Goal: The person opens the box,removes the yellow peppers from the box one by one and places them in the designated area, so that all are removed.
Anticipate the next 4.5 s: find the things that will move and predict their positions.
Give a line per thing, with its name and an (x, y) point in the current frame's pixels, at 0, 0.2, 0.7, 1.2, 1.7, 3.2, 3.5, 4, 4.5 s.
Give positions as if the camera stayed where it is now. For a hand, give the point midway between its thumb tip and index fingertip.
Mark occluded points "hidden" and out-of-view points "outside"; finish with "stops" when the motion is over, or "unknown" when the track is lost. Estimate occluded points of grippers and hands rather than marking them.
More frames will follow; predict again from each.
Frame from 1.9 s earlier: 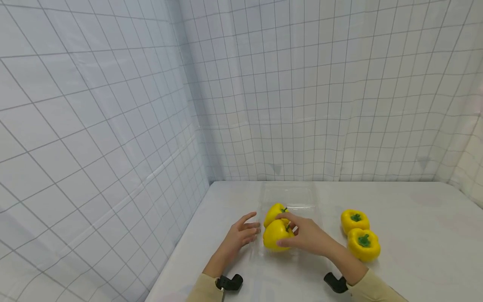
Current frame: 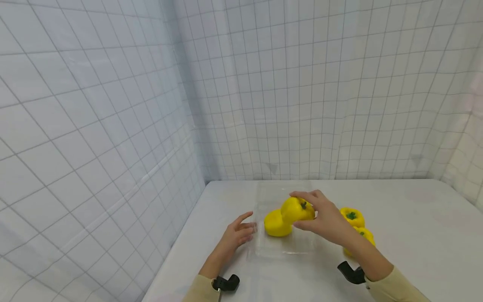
yellow bell pepper: (297, 211) (302, 208) (316, 202) (330, 197) (348, 195) (381, 214) (379, 218) stops
right hand: (284, 208) (289, 205) (306, 201) (320, 196) (337, 193) (367, 211) (365, 215) (362, 216) (361, 217)

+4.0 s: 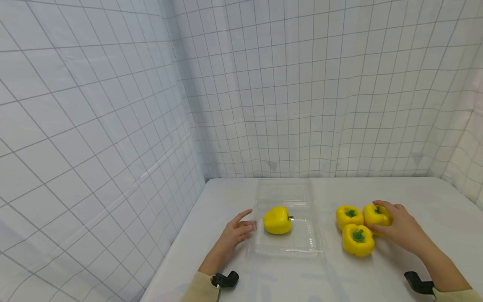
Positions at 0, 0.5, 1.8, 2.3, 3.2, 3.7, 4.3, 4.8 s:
right hand: (361, 215) (360, 215) (344, 196) (319, 196) (285, 209) (274, 216) (273, 222) (273, 223)

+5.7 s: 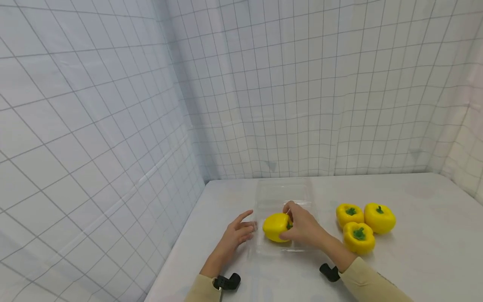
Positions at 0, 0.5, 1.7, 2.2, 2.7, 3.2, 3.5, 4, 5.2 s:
yellow bell pepper: (278, 228) (280, 223) (293, 209) (301, 204) (310, 202) (322, 202) (331, 202) (348, 203) (393, 217)
right hand: (274, 225) (276, 220) (284, 205) (291, 199) (298, 197) (307, 195) (317, 194) (333, 194) (378, 209)

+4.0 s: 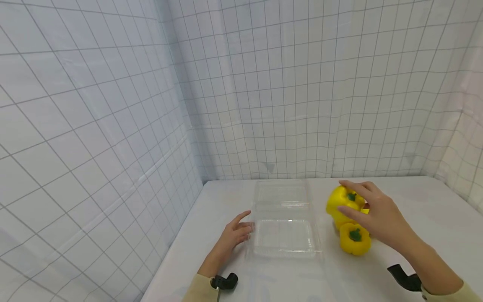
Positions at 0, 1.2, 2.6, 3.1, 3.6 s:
yellow bell pepper: (346, 204) (389, 218) (390, 247) stops
right hand: (331, 195) (375, 210) (374, 238) (376, 242) (377, 243)

